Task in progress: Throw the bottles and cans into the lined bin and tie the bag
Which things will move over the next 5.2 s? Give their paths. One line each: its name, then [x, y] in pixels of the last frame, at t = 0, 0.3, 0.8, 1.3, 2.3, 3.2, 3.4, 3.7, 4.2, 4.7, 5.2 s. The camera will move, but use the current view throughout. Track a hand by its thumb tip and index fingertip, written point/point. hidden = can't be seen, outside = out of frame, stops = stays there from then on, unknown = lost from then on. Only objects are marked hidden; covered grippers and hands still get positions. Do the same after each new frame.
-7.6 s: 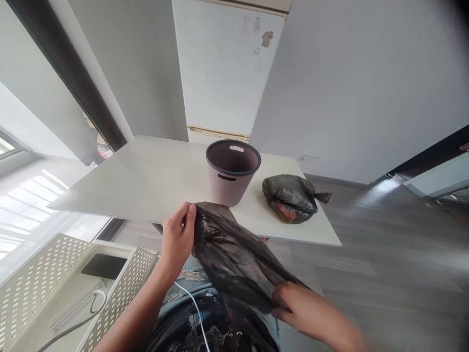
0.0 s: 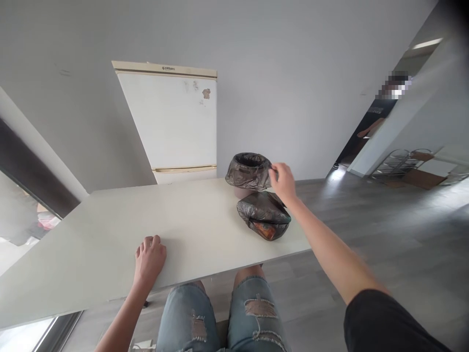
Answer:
black bag of bottles and cans: [264, 215] [261, 216] [200, 214] [194, 213] [195, 198] [194, 196] [195, 195] [194, 194] [193, 196] [198, 202] [199, 201]
left hand: [159, 246]/[160, 245] [160, 247]/[160, 245] [160, 247]/[162, 245] [179, 247]/[182, 243] [198, 214]/[198, 211] [183, 202]/[186, 205] [184, 202]/[187, 202] [184, 205]/[188, 202] [173, 203]/[179, 203] [195, 206]/[192, 206] [193, 205]/[194, 207]
right hand: [271, 172]/[269, 166] [279, 209]/[276, 207] [215, 215]/[215, 218] [213, 201]/[218, 209] [208, 213]/[205, 211] [214, 199]/[211, 201] [216, 197]/[214, 199] [216, 196]/[214, 200] [224, 195]/[222, 198] [228, 195]/[225, 195] [228, 195]/[226, 194]

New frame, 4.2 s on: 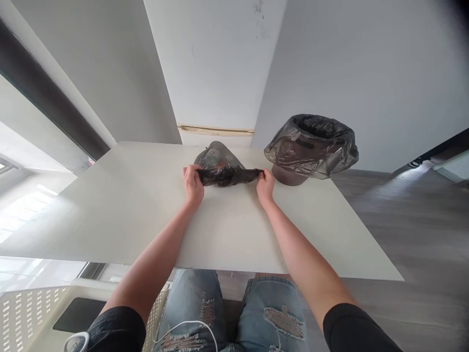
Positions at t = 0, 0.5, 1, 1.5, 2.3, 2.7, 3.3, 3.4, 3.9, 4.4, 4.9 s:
black bag of bottles and cans: [221, 166] [225, 174] [227, 174] [223, 175] [229, 180] stops
left hand: [195, 170]/[202, 171] [222, 179]/[218, 179] [219, 178]/[220, 180] [201, 169]/[205, 170] [209, 169]/[207, 176] [216, 176]/[212, 178] [220, 187]/[218, 174] [218, 185]/[216, 174] [210, 181]/[213, 170] [210, 186]/[213, 172] [212, 186]/[215, 174]
right hand: [261, 172]/[257, 175] [266, 173]/[261, 172] [267, 173]/[264, 170] [247, 181]/[241, 183] [230, 188]/[223, 187] [227, 192]/[215, 185] [235, 190]/[222, 184] [237, 188]/[223, 180] [243, 188]/[228, 179] [238, 193]/[222, 177] [238, 194]/[225, 191]

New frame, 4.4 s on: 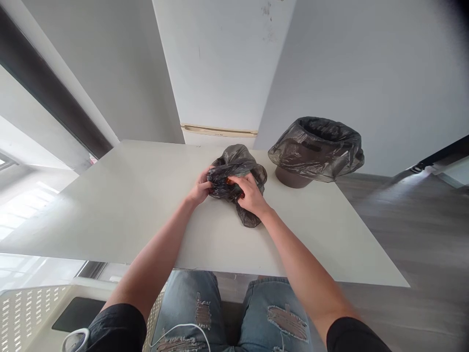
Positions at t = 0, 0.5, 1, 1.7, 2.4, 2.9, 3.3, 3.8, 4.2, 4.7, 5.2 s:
black bag of bottles and cans: [237, 181] [238, 181] [236, 183] [232, 184] [235, 191] stops
clear bottle with teal cap: hidden hidden [241, 182] [256, 154] [231, 170] [236, 167] [232, 160] [204, 148] [183, 142] [143, 150] [141, 156]
left hand: [214, 186]/[218, 172] [216, 187]/[219, 175] [212, 185]/[213, 175] [213, 177]/[216, 167] [201, 168]/[216, 166] [204, 170]/[215, 165] [208, 179]/[218, 166] [200, 175]/[203, 157] [181, 165]/[191, 157] [166, 165]/[155, 161] [158, 170]/[141, 162]
right hand: [242, 195]/[226, 178] [242, 195]/[230, 192] [241, 187]/[239, 174] [279, 166]/[278, 165] [260, 173]/[265, 159] [263, 173]/[272, 150] [254, 180]/[255, 154] [249, 181]/[245, 175] [251, 180]/[249, 181] [244, 184]/[243, 185] [240, 191]/[248, 203]

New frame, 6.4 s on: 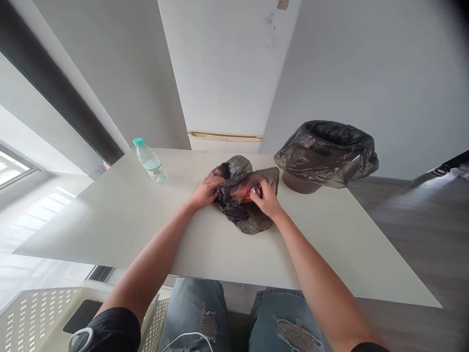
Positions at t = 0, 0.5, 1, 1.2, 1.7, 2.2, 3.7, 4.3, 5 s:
black bag of bottles and cans: [242, 194] [241, 193] [239, 194] [239, 194] [239, 194] [239, 194] [240, 192] [236, 186] [238, 184]
orange soda can: [249, 193] [285, 177] [250, 180] [226, 185] [200, 166] [187, 170] stops
left hand: [220, 193]/[228, 185] [225, 192]/[227, 191] [220, 188]/[221, 179] [212, 193]/[220, 175] [199, 171]/[198, 164] [196, 172]/[181, 167] [231, 202]/[234, 189] [209, 177]/[211, 175] [222, 184]/[226, 180]
right hand: [248, 193]/[246, 182] [299, 176]/[278, 172] [263, 187]/[257, 177] [237, 198]/[245, 187] [225, 202]/[231, 194] [229, 199]/[233, 197] [254, 198]/[249, 204] [254, 185]/[252, 181] [249, 191]/[248, 182]

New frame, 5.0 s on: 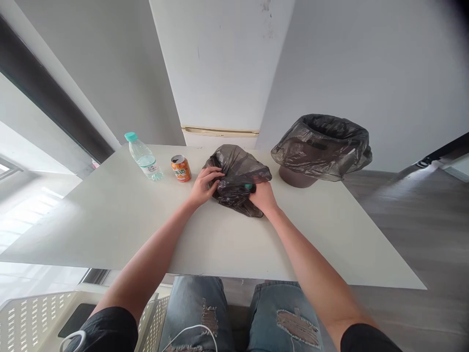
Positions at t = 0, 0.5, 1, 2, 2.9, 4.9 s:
black bag of bottles and cans: [236, 180] [235, 181] [236, 190] [236, 186] [235, 184] [246, 205]
clear bottle with teal cap: [240, 188] [241, 181] [241, 172] [119, 177] [117, 191] [117, 191]
left hand: [220, 180]/[224, 177] [216, 180]/[222, 176] [208, 175]/[218, 174] [147, 188]/[136, 178] [183, 199]/[182, 196] [231, 192]/[229, 180]

